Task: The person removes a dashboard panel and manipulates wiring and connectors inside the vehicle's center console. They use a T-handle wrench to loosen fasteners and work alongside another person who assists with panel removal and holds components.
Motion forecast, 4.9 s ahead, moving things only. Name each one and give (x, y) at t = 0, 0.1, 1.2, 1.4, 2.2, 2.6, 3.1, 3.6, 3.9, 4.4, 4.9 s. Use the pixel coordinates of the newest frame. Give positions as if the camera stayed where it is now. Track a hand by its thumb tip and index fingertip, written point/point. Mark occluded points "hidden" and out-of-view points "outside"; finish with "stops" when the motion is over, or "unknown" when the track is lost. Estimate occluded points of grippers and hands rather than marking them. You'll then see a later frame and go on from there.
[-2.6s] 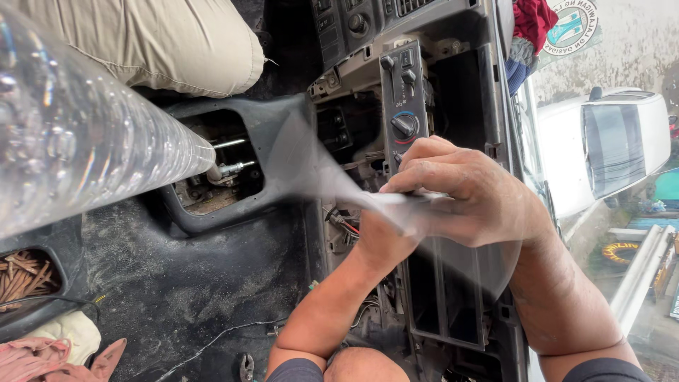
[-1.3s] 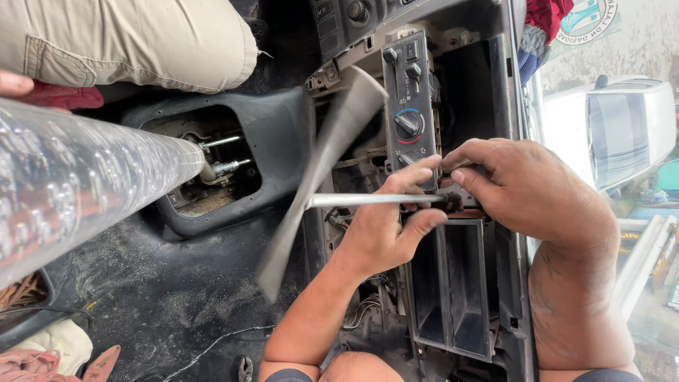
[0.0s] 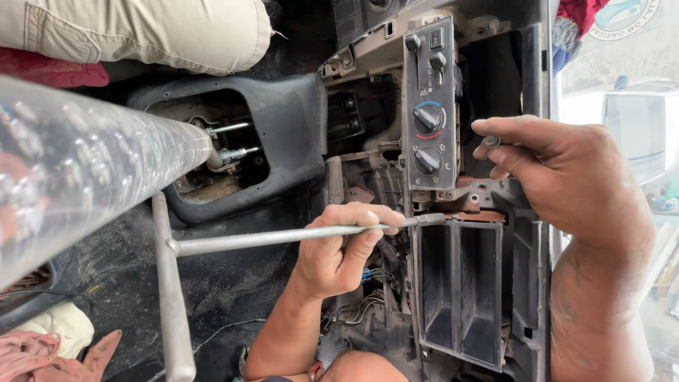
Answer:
metal T-handle wrench: (260, 238) (266, 242) (353, 259) (352, 244) (334, 250) (346, 254) (343, 246) (365, 238) (338, 240) (346, 246) (396, 258)
left hand: (376, 229)/(372, 217) (379, 230)/(375, 220) (414, 228)/(412, 224) (416, 219)/(413, 215) (415, 224)/(399, 214) (425, 225)/(408, 200) (419, 223)/(406, 199) (426, 220)/(409, 200) (413, 218)/(408, 200) (421, 229)/(417, 222) (427, 235)/(424, 224)
right hand: (496, 149)/(482, 126) (498, 152)/(485, 129) (493, 119)/(476, 128) (454, 128)/(404, 145) (343, 186)/(343, 177) (394, 148)/(391, 135) (404, 136)/(401, 131) (405, 154)/(401, 140) (385, 261)/(356, 222) (375, 270)/(359, 229) (391, 293)/(365, 237)

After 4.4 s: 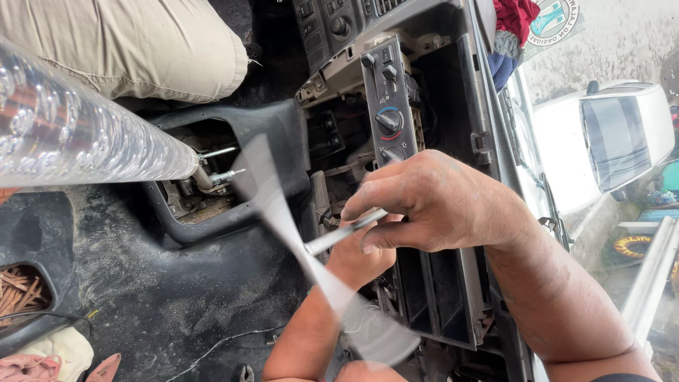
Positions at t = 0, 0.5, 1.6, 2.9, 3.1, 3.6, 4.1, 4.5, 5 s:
metal T-handle wrench: (337, 236) (383, 242) (368, 221) hidden hidden hidden outside outside outside
two-slot plastic storage pocket: (437, 286) (437, 286) (437, 286) outside outside outside outside outside outside
left hand: (405, 218)/(400, 210) (411, 224)/(408, 213) (394, 242)/(390, 227) (196, 333)/(181, 325) outside outside outside outside outside
right hand: (364, 250)/(346, 215) (378, 265)/(351, 218) (353, 249)/(367, 231) unknown

